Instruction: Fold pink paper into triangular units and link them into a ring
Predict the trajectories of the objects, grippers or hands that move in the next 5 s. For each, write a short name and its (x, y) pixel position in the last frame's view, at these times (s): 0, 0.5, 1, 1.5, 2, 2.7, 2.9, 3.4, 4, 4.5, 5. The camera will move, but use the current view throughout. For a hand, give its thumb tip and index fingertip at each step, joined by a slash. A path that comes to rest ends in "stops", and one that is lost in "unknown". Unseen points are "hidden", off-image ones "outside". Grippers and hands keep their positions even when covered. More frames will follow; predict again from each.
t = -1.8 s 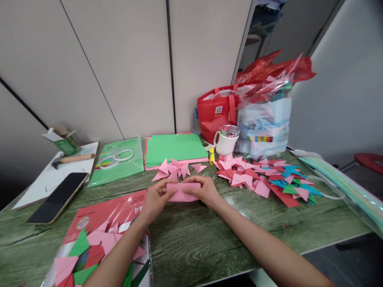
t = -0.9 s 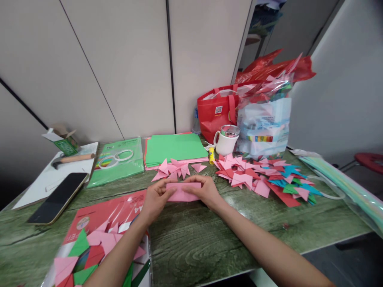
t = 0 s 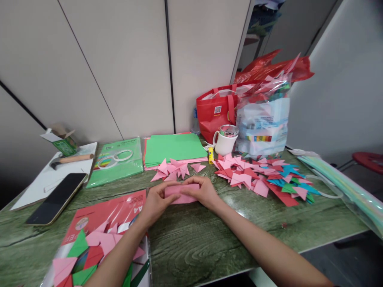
left hand: (179, 195)/(180, 185) (177, 191)/(179, 184) (177, 191)/(178, 182) (178, 192)/(179, 183) (180, 195)/(177, 177) (182, 195)/(180, 189) (183, 195)/(180, 189) (182, 195)/(180, 189) (179, 189)/(181, 191) (178, 189)/(182, 192) (180, 192)/(182, 178)
right hand: (181, 191)/(182, 188) (184, 187)/(186, 180) (185, 183)/(187, 178) (185, 185)/(186, 181) (183, 187)/(184, 188) (185, 182)/(187, 185) (185, 182)/(187, 185) (186, 181)/(185, 185) (187, 180)/(188, 183) (187, 179)/(189, 183) (185, 183)/(186, 186)

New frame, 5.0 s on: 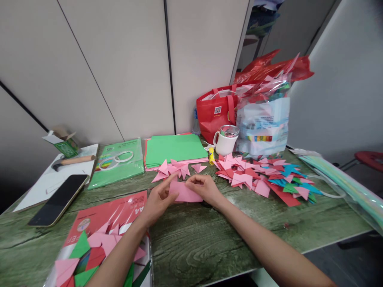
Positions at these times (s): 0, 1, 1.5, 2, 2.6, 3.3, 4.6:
pink paper sheet: (184, 192) (183, 185) (181, 185) (175, 181) (182, 184) (175, 180) (181, 194)
left hand: (181, 193)/(183, 179) (177, 191)/(179, 182) (180, 193)/(179, 184) (175, 189)/(173, 179) (178, 194)/(180, 182) (172, 186)/(166, 169) (174, 189)/(180, 188)
right hand: (186, 183)/(187, 187) (182, 193)/(183, 185) (182, 195)/(182, 184) (186, 186)/(184, 178) (181, 194)/(185, 180) (187, 186)/(186, 176) (181, 194)/(183, 192)

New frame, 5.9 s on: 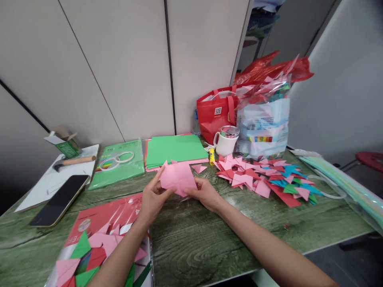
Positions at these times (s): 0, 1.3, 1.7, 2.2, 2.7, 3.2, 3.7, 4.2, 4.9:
left hand: (176, 188)/(164, 168) (178, 189)/(175, 191) (178, 188)/(174, 190) (178, 189)/(175, 190) (179, 189)/(176, 190) (180, 191)/(178, 189) (180, 191)/(178, 189) (177, 189)/(173, 188) (175, 189)/(172, 194)
right hand: (185, 191)/(181, 183) (181, 198)/(182, 190) stops

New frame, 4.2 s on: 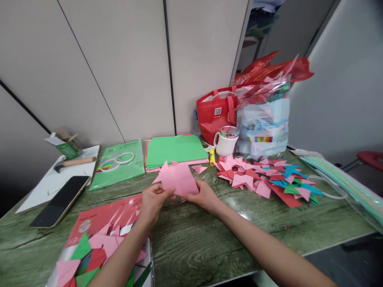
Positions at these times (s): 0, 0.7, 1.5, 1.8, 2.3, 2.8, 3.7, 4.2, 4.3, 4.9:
pink paper sheet: (179, 179) (181, 184) (174, 176) (173, 177) (180, 177) (181, 176) (180, 176) (178, 176) (178, 176) (182, 188)
left hand: (177, 189)/(173, 189) (176, 190)/(172, 195) (173, 187)/(173, 179) (172, 188)/(172, 178) (179, 191)/(179, 177) (184, 195)/(182, 181) (183, 195)/(183, 183) (181, 194)/(179, 184) (179, 195)/(178, 184) (176, 196)/(178, 187)
right hand: (183, 197)/(181, 187) (181, 197)/(182, 191) (186, 186)/(188, 182) (185, 193)/(178, 190) (183, 189)/(188, 185) (184, 188)/(186, 188) (182, 192)/(183, 187) (187, 188)/(183, 186) (189, 187)/(184, 185) (189, 186)/(184, 183)

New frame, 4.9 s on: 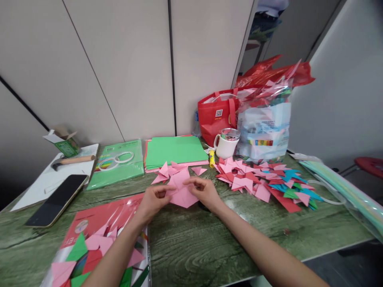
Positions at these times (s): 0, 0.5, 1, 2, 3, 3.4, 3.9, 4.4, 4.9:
pink paper sheet: (182, 190) (181, 184) (177, 189) (178, 184) stops
left hand: (175, 197)/(177, 189) (174, 189)/(174, 180) (172, 188)/(170, 176) (175, 192)/(174, 177) (179, 194)/(176, 176) (179, 195)/(176, 177) (179, 194)/(177, 178) (181, 195)/(177, 179) (177, 194)/(173, 177)
right hand: (189, 187)/(183, 185) (187, 188)/(184, 184) (187, 197)/(176, 192) (179, 197)/(182, 197) (182, 192)/(181, 191) (182, 192)/(181, 190) (182, 191)/(181, 190) (183, 196)/(182, 191) (186, 194)/(180, 189)

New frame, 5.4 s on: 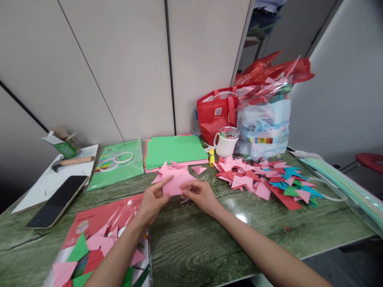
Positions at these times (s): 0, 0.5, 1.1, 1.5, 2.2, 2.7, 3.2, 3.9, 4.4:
pink paper sheet: (177, 182) (177, 182) (180, 185) (176, 185) (176, 190) (176, 189) (177, 185) stops
left hand: (174, 195)/(174, 176) (172, 197)/(174, 177) (173, 191)/(174, 181) (170, 186)/(170, 179) (174, 189)/(173, 178) (176, 192)/(172, 176) (176, 191)/(176, 179) (181, 197)/(178, 180) (182, 198)/(178, 179)
right hand: (181, 192)/(181, 189) (181, 193)/(181, 189) (186, 187)/(183, 184) (186, 190)/(179, 187) (183, 198)/(180, 191) (180, 204)/(179, 198) (181, 193)/(186, 192) stops

